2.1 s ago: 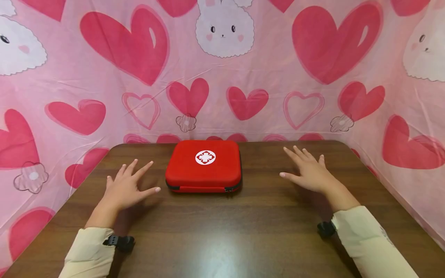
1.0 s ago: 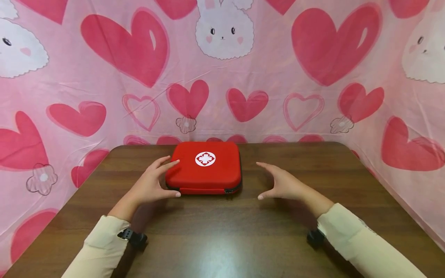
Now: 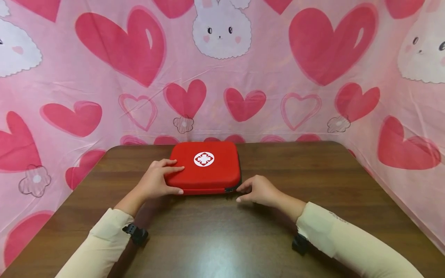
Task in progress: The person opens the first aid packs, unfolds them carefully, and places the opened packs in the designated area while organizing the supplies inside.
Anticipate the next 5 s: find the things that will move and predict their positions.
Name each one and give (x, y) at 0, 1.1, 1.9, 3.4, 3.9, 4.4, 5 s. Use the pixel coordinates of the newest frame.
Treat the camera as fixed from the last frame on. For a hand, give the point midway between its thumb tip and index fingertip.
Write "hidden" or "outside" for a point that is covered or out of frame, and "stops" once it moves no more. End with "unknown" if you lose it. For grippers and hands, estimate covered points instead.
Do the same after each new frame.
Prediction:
left hand: (183, 180) (190, 181) (189, 180) (181, 177) (171, 165) (177, 162) (179, 162)
right hand: (238, 199) (243, 193) (249, 186) (251, 169) (247, 185) (243, 192) (249, 186)

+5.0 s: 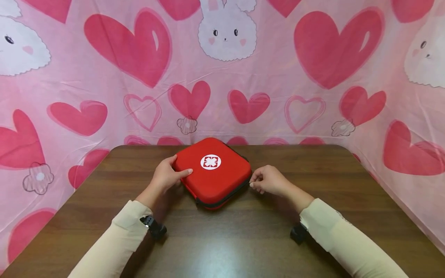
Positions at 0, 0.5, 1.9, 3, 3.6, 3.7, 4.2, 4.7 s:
left hand: (183, 162) (186, 160) (194, 172) (197, 175) (186, 165) (185, 165) (178, 174) (183, 169)
right hand: (252, 188) (259, 179) (252, 183) (262, 166) (256, 176) (256, 177) (256, 179) (253, 187)

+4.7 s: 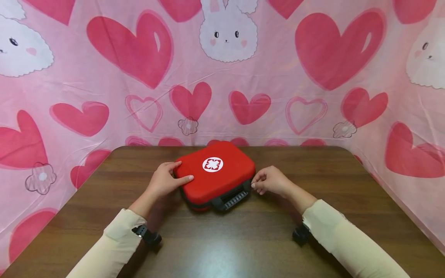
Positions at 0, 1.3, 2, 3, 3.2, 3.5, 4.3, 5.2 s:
left hand: (184, 170) (188, 166) (190, 164) (187, 177) (184, 174) (182, 169) (187, 164) (189, 162)
right hand: (254, 188) (263, 182) (260, 171) (261, 178) (260, 181) (257, 186) (262, 178) (266, 170)

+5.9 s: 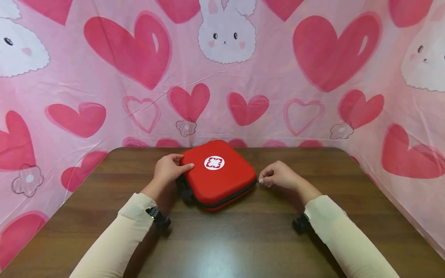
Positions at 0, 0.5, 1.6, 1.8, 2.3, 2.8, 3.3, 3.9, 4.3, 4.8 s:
red zippered first aid case: (216, 172) (215, 173) (217, 173) (217, 173) (217, 173) (217, 170) (217, 168) (222, 168) (224, 169) (229, 170)
left hand: (186, 161) (190, 165) (189, 166) (184, 169) (190, 171) (191, 159) (202, 146) (221, 138) (229, 138) (214, 148)
right hand: (261, 183) (257, 188) (255, 180) (250, 172) (240, 174) (242, 175) (233, 175) (234, 171) (237, 167) (254, 164)

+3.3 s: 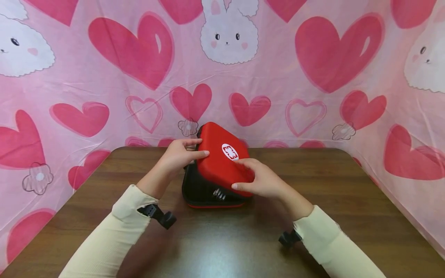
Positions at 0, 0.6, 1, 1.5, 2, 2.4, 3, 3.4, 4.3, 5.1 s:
red zippered first aid case: (218, 168) (224, 167) (225, 169) (231, 169) (235, 169) (240, 169) (243, 171) (245, 174) stops
left hand: (204, 145) (223, 138) (231, 138) (216, 147) (200, 158) (188, 173) (183, 178) stops
right hand: (234, 174) (236, 170) (238, 166) (256, 163) (266, 163) (283, 160) (299, 163) (306, 170) (311, 178) (272, 169)

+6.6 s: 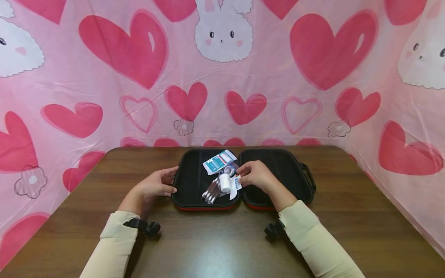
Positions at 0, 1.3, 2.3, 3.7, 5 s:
small white and blue wipe packet: (237, 182) (257, 166) (282, 153) (277, 160) (265, 160)
right hand: (238, 179) (261, 159) (286, 148) (282, 154) (274, 157)

